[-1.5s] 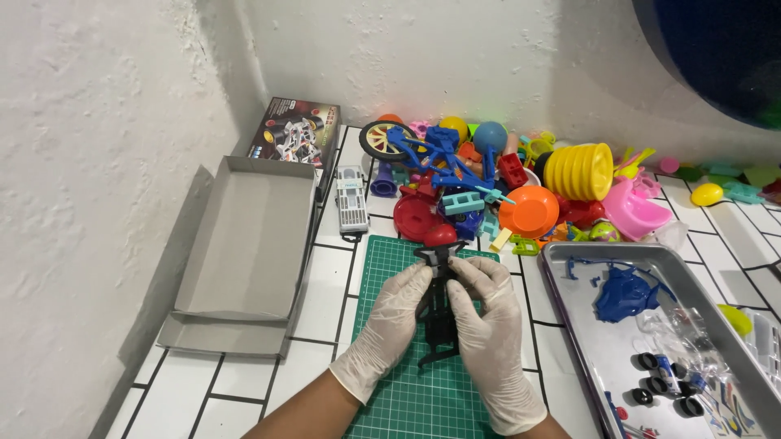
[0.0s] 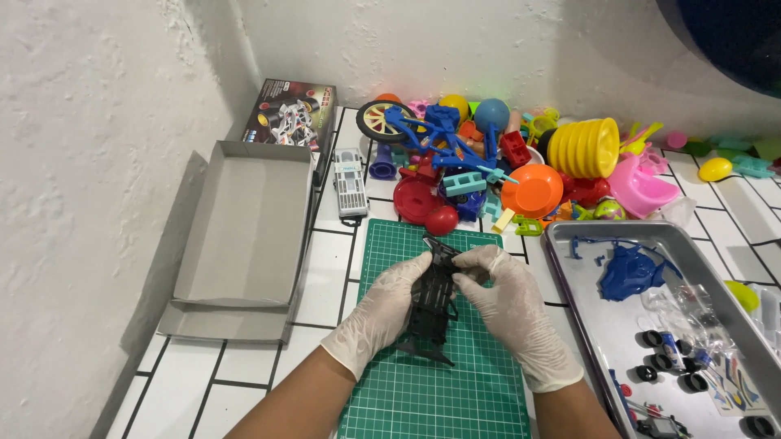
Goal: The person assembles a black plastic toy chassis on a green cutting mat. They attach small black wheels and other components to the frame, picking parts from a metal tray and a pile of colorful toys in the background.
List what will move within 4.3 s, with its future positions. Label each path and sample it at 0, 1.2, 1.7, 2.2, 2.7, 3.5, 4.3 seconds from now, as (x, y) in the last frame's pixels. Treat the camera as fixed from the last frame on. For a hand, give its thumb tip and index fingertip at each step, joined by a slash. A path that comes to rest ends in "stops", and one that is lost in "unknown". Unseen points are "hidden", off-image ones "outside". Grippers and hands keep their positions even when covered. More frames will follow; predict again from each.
black plastic toy car chassis: (432, 301) (432, 302) (435, 285) stops
left hand: (440, 252)/(444, 261) (457, 266)/(462, 265) (451, 270)/(458, 243) (450, 288)/(456, 242) (453, 293)/(459, 248) (451, 286)/(460, 250) (453, 294)/(458, 249)
right hand: (457, 280)/(454, 261) (457, 280)/(451, 266) (448, 270)/(448, 258) (455, 279)/(459, 269) (460, 287)/(461, 280) (456, 288)/(455, 280) (458, 291)/(455, 287)

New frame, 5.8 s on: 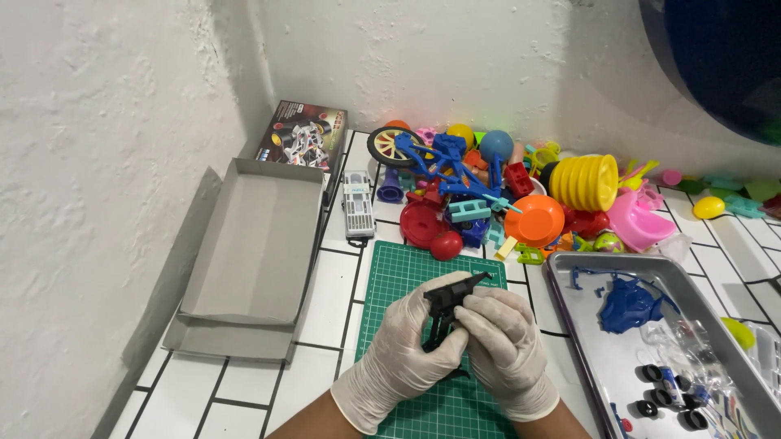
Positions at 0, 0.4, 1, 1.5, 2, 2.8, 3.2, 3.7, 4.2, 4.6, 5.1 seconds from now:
left hand: (463, 325)/(463, 274) (459, 327)/(456, 286) (448, 319)/(459, 285) (438, 306)/(446, 284) (446, 307)/(458, 284) (440, 298)/(447, 280) (443, 293)/(453, 284) (438, 283)/(440, 289) (439, 285)/(441, 290) (445, 291)/(452, 278) (450, 297)/(451, 281)
right hand: (462, 319)/(464, 314) (461, 318)/(464, 313) (463, 313)/(464, 310) (470, 311)/(492, 289) (477, 313)/(488, 304) (469, 303)/(474, 291) (471, 301)/(473, 288) (460, 294)/(462, 289) (459, 295)/(460, 290) (469, 301)/(469, 283) (476, 307)/(479, 294)

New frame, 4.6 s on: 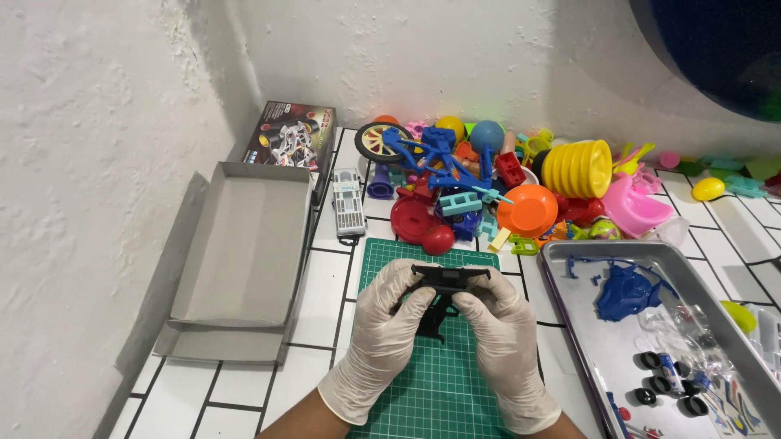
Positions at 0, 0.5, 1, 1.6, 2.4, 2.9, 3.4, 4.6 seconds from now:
black plastic toy car chassis: (441, 300) (443, 304) (446, 303) (438, 310) (435, 319) (443, 292) (445, 297) (436, 323)
left hand: (429, 286)/(435, 271) (434, 291)/(435, 275) (438, 299)/(438, 275) (433, 281)/(434, 275) (430, 277)/(437, 275) (429, 287)/(434, 269) (439, 295)/(439, 278) (435, 279)/(431, 290)
right hand: (456, 294)/(456, 276) (463, 300)/(466, 287) (466, 304)/(462, 289) (457, 290)/(457, 288) (448, 281)/(440, 286) (464, 289)/(465, 273) (455, 299)/(451, 280) (444, 289)/(431, 285)

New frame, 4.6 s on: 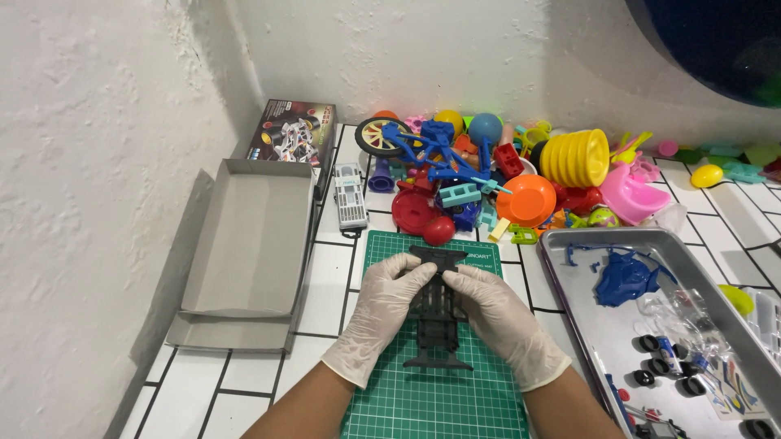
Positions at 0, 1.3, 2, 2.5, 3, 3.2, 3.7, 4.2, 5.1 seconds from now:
left hand: (435, 266)/(432, 276) (438, 264)/(434, 279) (432, 260)/(429, 274) (429, 261)/(426, 275) (430, 260)/(427, 272) (429, 260)/(427, 270) (431, 270)/(432, 252) (425, 270)/(423, 259) (429, 269)/(423, 261)
right hand: (444, 275)/(432, 272) (437, 275)/(436, 276) (444, 270)/(439, 276) (447, 270)/(440, 273) (445, 270)/(439, 267) (443, 262)/(437, 268) (451, 260)/(448, 271) stops

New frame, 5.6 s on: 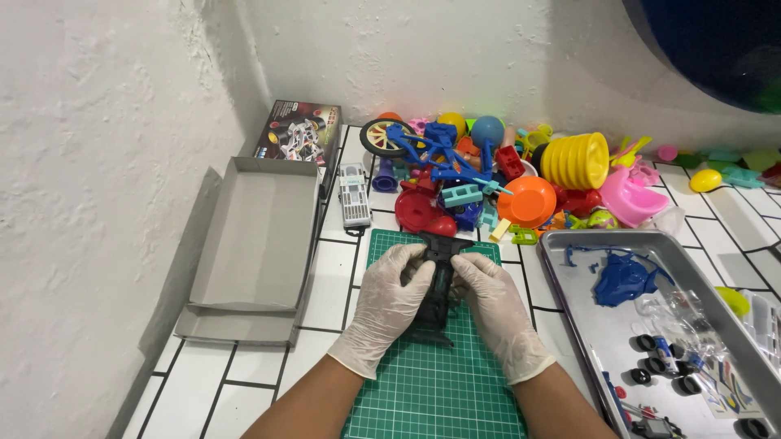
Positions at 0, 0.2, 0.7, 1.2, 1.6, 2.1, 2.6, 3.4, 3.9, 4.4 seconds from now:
left hand: (432, 264)/(429, 253) (429, 260)/(429, 260) (432, 258)/(432, 255) (427, 260)/(427, 258) (421, 255)/(421, 255) (419, 259)/(423, 261) (418, 261)/(419, 263) (416, 260)/(416, 259) (418, 262)/(419, 262) (424, 261)/(425, 262)
right hand: (451, 257)/(445, 263) (448, 257)/(442, 263) (455, 255)/(448, 258) (459, 248)/(449, 248) (478, 264)/(474, 272) (700, 366)/(732, 419) (723, 429)/(699, 409) (738, 393)/(721, 347) (696, 408)/(676, 386) (668, 425)/(652, 404)

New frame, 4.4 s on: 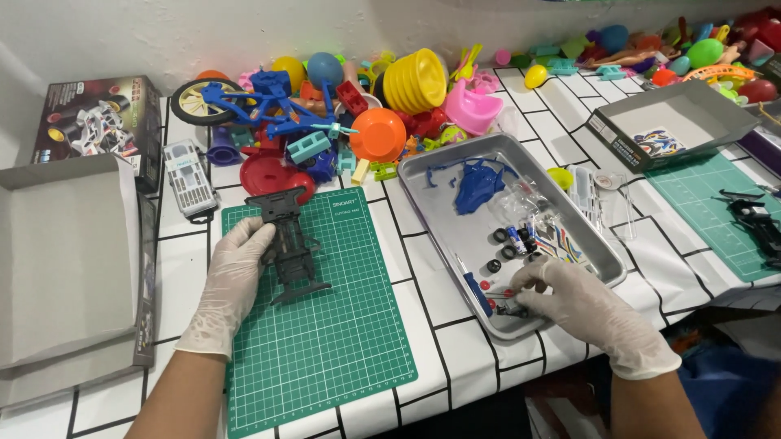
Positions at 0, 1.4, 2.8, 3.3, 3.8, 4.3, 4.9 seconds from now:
black plastic toy car chassis: (289, 245) (289, 245) (289, 242) (291, 237) (268, 230) (265, 228) (255, 232)
small thin metal pin: hidden (510, 262) (515, 268) (395, 251) (282, 225) (280, 246) (272, 249)
left hand: (278, 224)/(281, 226) (279, 225)/(282, 226) (273, 225)/(278, 216) (274, 217)/(276, 218) (251, 209)/(258, 215) (245, 209)/(246, 210) (236, 213)/(240, 209)
right hand: (518, 299)/(507, 286) (521, 277)/(513, 260) (525, 263)/(521, 272) (402, 244)/(400, 238) (284, 231)/(280, 224) (292, 247)/(283, 240) (282, 249)/(274, 245)

